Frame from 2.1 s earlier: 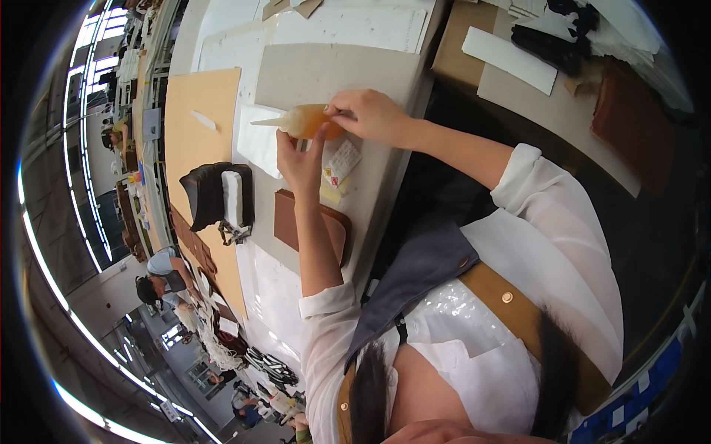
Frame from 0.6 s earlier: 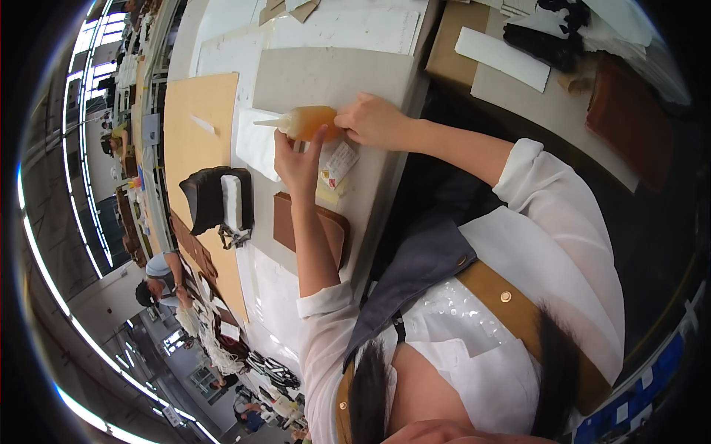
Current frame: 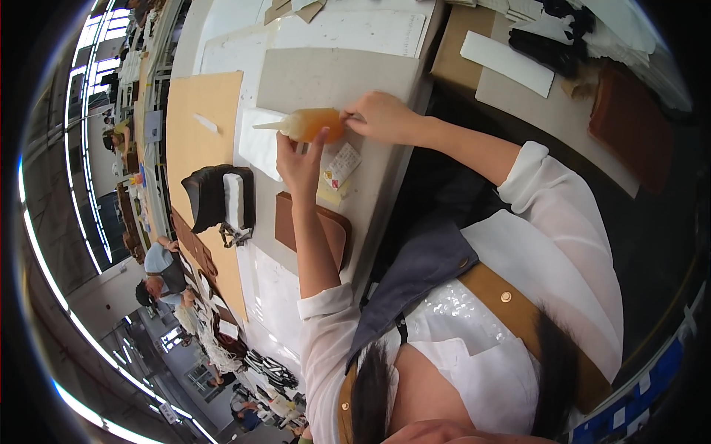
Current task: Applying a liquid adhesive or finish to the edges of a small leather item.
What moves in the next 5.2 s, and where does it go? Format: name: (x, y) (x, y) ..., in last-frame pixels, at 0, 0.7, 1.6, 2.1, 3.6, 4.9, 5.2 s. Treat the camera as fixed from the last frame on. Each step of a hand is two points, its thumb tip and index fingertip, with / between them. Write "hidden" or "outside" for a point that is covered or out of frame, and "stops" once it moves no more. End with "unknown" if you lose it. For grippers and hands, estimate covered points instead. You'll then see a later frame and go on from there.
right hand: (354, 131)/(351, 129) (355, 126)/(353, 125) (355, 116)/(352, 114) (355, 118)/(350, 117) (341, 112)/(337, 112) (348, 117)/(349, 118) (352, 121)/(350, 122)

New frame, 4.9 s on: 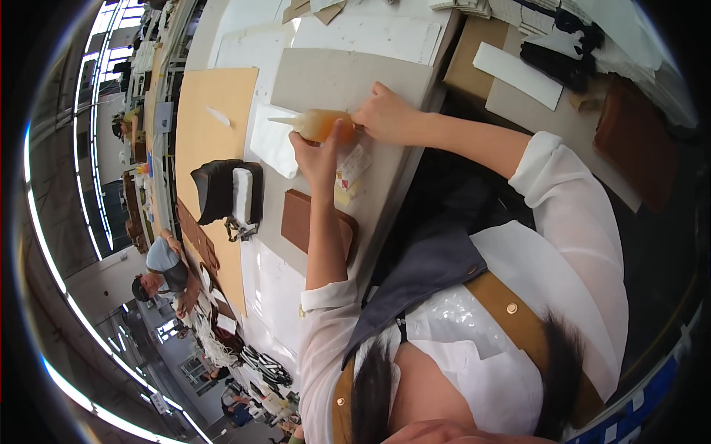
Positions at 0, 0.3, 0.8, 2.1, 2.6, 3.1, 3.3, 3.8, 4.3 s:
small crumpled gray rag: hidden hidden (340, 122) (333, 122) (325, 119) (346, 121) (327, 119) stops
left hand: (339, 121)/(314, 124) (337, 124)/(313, 125) (342, 146)/(318, 120) (347, 136)/(326, 125) (342, 140)/(317, 116) (338, 137)/(316, 122) (338, 133)/(315, 123) (340, 139)/(321, 123) (339, 139)/(320, 124)
right hand: (360, 120)/(361, 121) (364, 124)/(362, 125) (353, 127)/(351, 126) (347, 131)/(343, 132) (342, 127)/(331, 121) (360, 132)/(353, 129) (342, 131)/(336, 127) (343, 129)/(333, 123) (340, 127)/(327, 122)

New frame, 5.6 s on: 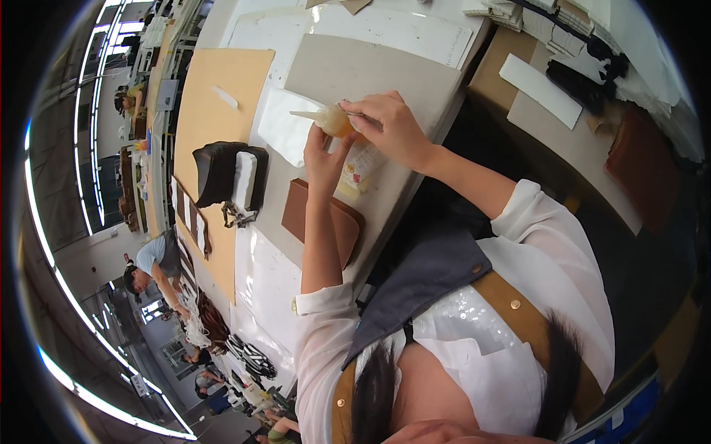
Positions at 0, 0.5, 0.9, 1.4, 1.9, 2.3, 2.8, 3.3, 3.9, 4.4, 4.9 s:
small crumpled gray rag: (361, 115) (367, 105) (374, 91) (367, 119) (384, 142) (371, 108) (364, 110) (367, 107) (349, 102) (361, 104) (385, 68)
left hand: (356, 132)/(336, 113) (357, 134)/(337, 111) (358, 134)/(336, 107) (357, 135)/(337, 108) (358, 131)/(336, 103) (360, 133)/(337, 104) (360, 129)/(338, 103) (360, 130)/(338, 104) (360, 128)/(337, 106) (362, 127)/(338, 101) (347, 128)/(326, 98)
right hand: (355, 116)/(343, 110) (356, 109)/(344, 106) (361, 97)/(356, 92) (355, 119)/(357, 114) (374, 135)/(372, 131) (362, 112)/(353, 102) (355, 108)/(359, 106) (360, 108)/(355, 101) (350, 103)/(353, 102) (357, 107)/(352, 100) (376, 71)/(372, 66)

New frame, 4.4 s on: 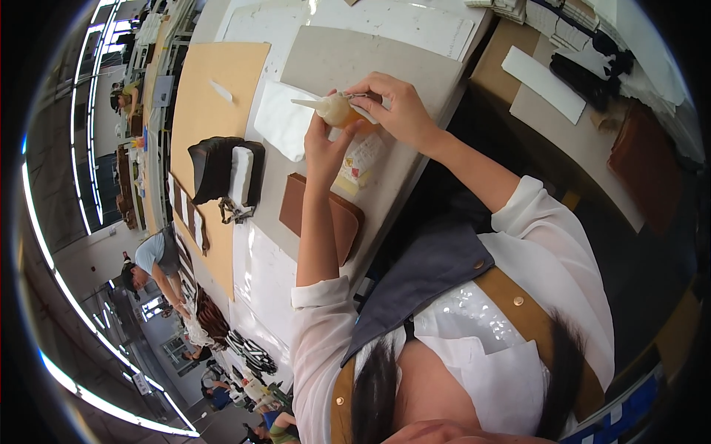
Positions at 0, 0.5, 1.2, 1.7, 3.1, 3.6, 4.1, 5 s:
squeeze bottle of amber glue: (339, 112) (340, 113) (317, 131) (316, 123) (314, 135) (300, 141) (304, 145) (291, 145)
small crumpled gray rag: (360, 97) (385, 59) (374, 101) (372, 108) (381, 88) (355, 135) (379, 121) (377, 121)
left hand: (362, 120)/(337, 93) (346, 121)/(324, 91) (299, 148)/(312, 104) (297, 132)/(309, 98) (317, 142)/(308, 113) (295, 146)/(297, 113) (301, 151)/(277, 120) (282, 152)/(275, 118)
right hand: (357, 99)/(351, 92) (375, 62)/(372, 58) (370, 106)/(359, 91) (361, 118)/(356, 98) (368, 80)/(360, 74) (348, 139)/(333, 122) (360, 114)/(353, 102) (352, 121)/(357, 112)

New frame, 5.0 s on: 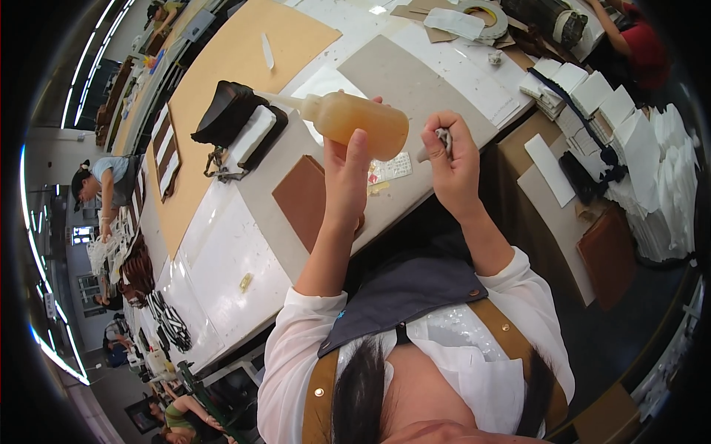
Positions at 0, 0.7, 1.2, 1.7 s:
squeeze bottle of amber glue: (359, 123) (347, 132) (352, 137) (364, 135)
small crumpled gray rag: (440, 141) (470, 137) (430, 140) (452, 136)
left hand: (357, 124)/(350, 95) (318, 135)/(357, 106) (315, 140)/(362, 111) (325, 130)/(378, 109)
right hand: (422, 131)/(427, 127) (460, 121)/(456, 121) (429, 148)/(421, 104) (449, 131)/(443, 100)

